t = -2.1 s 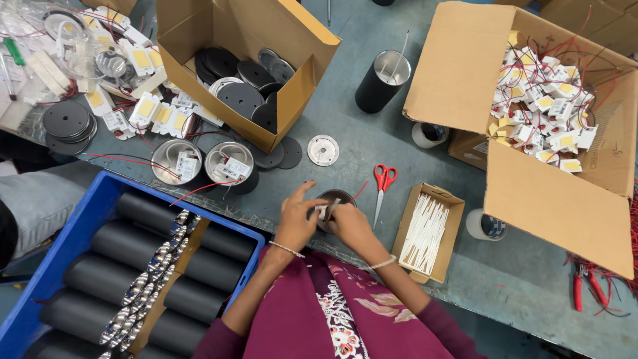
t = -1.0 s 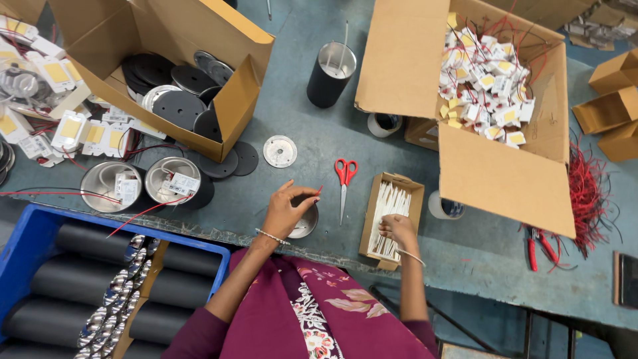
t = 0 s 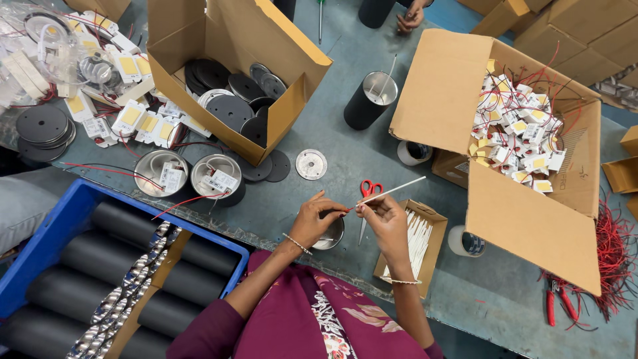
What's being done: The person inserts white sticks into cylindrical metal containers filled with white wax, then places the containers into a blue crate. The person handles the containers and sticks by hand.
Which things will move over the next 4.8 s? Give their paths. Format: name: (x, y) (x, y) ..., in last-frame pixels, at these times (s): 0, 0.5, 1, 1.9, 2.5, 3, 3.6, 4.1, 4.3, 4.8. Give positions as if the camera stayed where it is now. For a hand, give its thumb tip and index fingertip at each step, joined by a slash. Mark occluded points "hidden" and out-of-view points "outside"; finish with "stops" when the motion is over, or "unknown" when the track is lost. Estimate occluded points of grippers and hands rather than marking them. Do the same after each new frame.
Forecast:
black metal cylinder: (328, 231) (328, 231) (328, 231) (309, 225) (351, 177) (366, 96) stops
black metal cylinder: hidden hidden hidden hidden (126, 220) (122, 224) (138, 249) (270, 249) (320, 218) (349, 213)
thin white stick: (392, 190) (384, 203) (357, 212) (316, 236) (378, 165) (393, 85) stops
left hand: (341, 213)/(345, 211) (339, 214)/(344, 211) (323, 222)/(325, 220) (231, 255)/(220, 261) (151, 231)/(133, 238) (105, 229)/(138, 218) (138, 273)/(146, 269) (232, 263)/(238, 256) (285, 233)/(288, 204) (352, 224)/(357, 201)
right hand: (363, 207)/(363, 201) (354, 213)/(356, 209) (337, 219)/(336, 214) (319, 216)/(317, 210) (376, 179)/(372, 185) (383, 89)/(378, 100) (325, 184)/(319, 185) (276, 283)/(266, 238) (314, 248)/(322, 221) (384, 233)/(386, 220)

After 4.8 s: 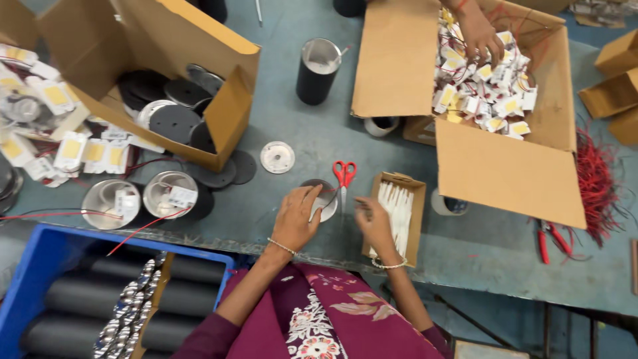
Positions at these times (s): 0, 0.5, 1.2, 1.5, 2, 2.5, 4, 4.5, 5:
thin white stick: hidden (395, 220) (373, 174) (358, 168) (343, 174) (329, 185) (337, 189) (325, 182) (323, 181)
left hand: (319, 212)/(320, 188) (330, 195)/(328, 191) (319, 189)/(320, 187) (316, 188)/(320, 186) (319, 189)/(320, 187) (313, 198)/(318, 191) (310, 193)/(310, 191) (307, 192)/(309, 191) (303, 197)/(300, 192)
right hand: (359, 213)/(359, 200) (388, 221)/(390, 229) (384, 169)/(374, 167) (366, 165)/(359, 161) (339, 177)/(336, 169) (321, 190)/(320, 183) (324, 195)/(321, 184) (317, 188)/(316, 185) (309, 194)/(308, 193)

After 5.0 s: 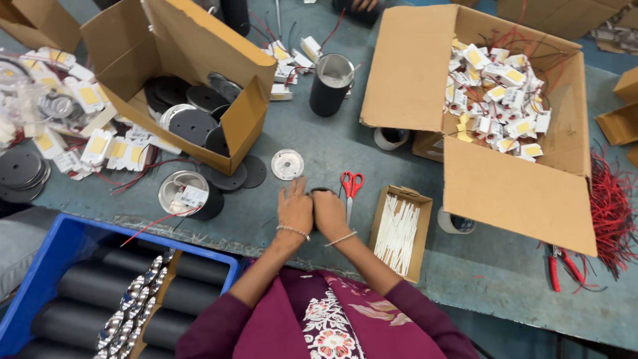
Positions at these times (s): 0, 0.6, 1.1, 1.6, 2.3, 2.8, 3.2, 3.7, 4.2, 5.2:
black metal cylinder: (319, 204) (319, 204) (319, 204) (319, 204) (319, 204) (319, 204) (310, 207) (322, 211) (343, 135) (338, 116)
thin white stick: (328, 188) (326, 185) (326, 185) (326, 185) (326, 185) (326, 185) (321, 187) (341, 185) (373, 111) (351, 98)
thin white stick: hidden (402, 217) (410, 208) (387, 183) (372, 194) (340, 205) (314, 207) (349, 207) (378, 131) hidden
left hand: (308, 202)/(306, 197) (350, 222)/(345, 199) (350, 203)/(348, 190) (340, 203)/(340, 198) (340, 204)/(338, 199) (328, 211)/(329, 210) (279, 206)/(280, 199) (101, 275)/(76, 291) (64, 279)/(20, 310) (96, 300)/(70, 284)
right hand: (314, 200)/(313, 199) (393, 222)/(400, 222) (411, 223)/(413, 224) (374, 189)/(375, 185) (357, 200)/(357, 193) (335, 210)/(336, 205) (319, 215)/(318, 213) (337, 214)/(346, 199) (362, 140)/(362, 137) (361, 163)/(363, 161)

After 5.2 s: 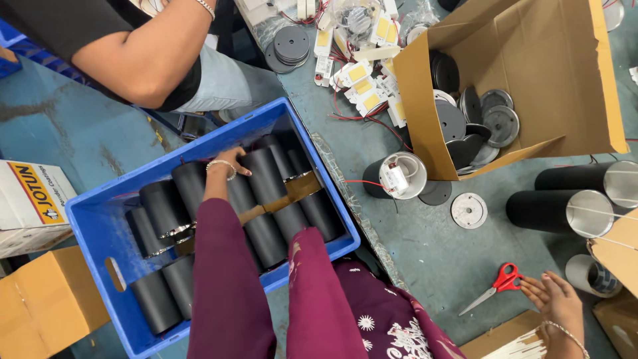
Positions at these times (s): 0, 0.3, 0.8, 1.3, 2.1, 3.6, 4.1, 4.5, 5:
black metal cylinder: (237, 191) (240, 201) (241, 208) (436, 268) (467, 272) stops
black metal cylinder: (265, 177) (269, 188) (301, 212) (491, 300) (507, 301) stops
thin white stick: hidden hidden hidden hidden outside (581, 336) (577, 326) (558, 322) (534, 316)
left hand: (254, 177)/(247, 151) (255, 189)/(250, 173) (275, 228)/(275, 222) (468, 308)/(474, 306) (454, 310)/(432, 298) (491, 290)/(498, 290) (494, 291)/(507, 294) (494, 289)/(509, 294) (473, 284)/(477, 281)
right hand: (545, 274)/(543, 271) (529, 272)/(523, 267) (553, 342)/(544, 338) outside outside (551, 327)/(557, 320) (540, 311)/(547, 306) (528, 307)/(529, 303) (510, 305)/(511, 296)

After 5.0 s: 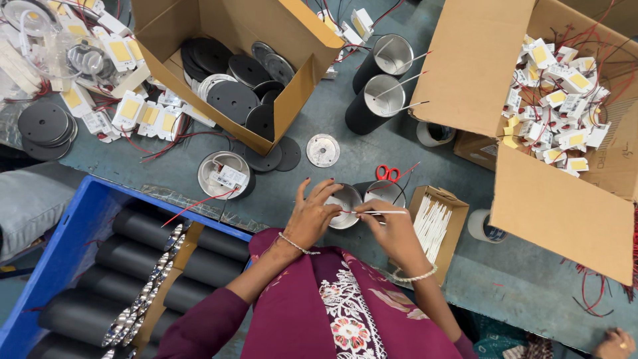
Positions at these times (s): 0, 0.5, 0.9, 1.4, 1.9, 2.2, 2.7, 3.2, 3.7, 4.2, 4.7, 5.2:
thin white stick: (381, 212) (340, 205) (358, 214) (330, 201) (319, 199) (318, 207) (316, 206) (309, 204) (312, 205) hidden hidden hidden
left hand: (338, 217)/(340, 213) (329, 214)/(330, 208) (333, 214)/(329, 213) (326, 211)/(329, 201) (318, 209)/(321, 197) (320, 201)/(327, 193) (328, 188)/(334, 178) (328, 187)/(335, 177) (326, 183)/(333, 176) (329, 187)/(335, 179) (355, 195)/(356, 191) (353, 193)/(353, 190)
right hand: (361, 219)/(359, 210) (343, 209)/(344, 205) (348, 219)/(351, 216) (337, 216)/(336, 210) (336, 217)/(332, 209) (333, 214)/(332, 203) (333, 216)/(329, 210) (320, 211)/(320, 209) (329, 215)/(328, 213) (328, 214)/(327, 210) (415, 244)/(419, 253) (410, 245)/(415, 249)

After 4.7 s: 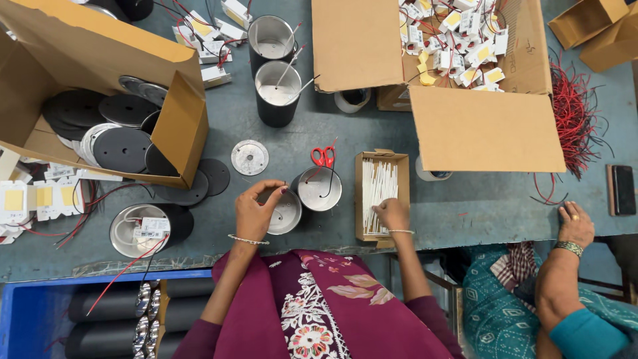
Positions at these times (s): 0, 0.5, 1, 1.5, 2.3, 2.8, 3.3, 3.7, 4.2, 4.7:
round metal disc: (249, 158) (249, 158) (249, 158) (249, 158) (249, 158) (250, 155) (231, 188) (210, 205) stops
thin white stick: hidden (376, 205) (346, 161) (308, 162) (278, 195) (262, 191) (268, 193) (268, 193) hidden hidden
thin white stick: hidden hidden hidden hidden hidden hidden hidden (380, 205) (400, 166) (377, 151)
left hand: (283, 190)/(283, 185) (279, 189)/(279, 186) (278, 192)/(277, 186) (274, 194)/(274, 188) (256, 200)/(258, 190) (261, 172)/(243, 138) (246, 204)/(229, 169) (249, 187)/(238, 172) (325, 173)/(320, 150) (316, 172)/(321, 166)
right hand: (371, 206)/(378, 213) (370, 208)/(375, 210) (319, 183)/(314, 174) (290, 179)/(287, 173) (277, 201)/(267, 197) (272, 205)/(268, 192) (378, 203)/(382, 205) (374, 205)/(378, 209) (390, 190)/(389, 183) (345, 165)/(347, 157)

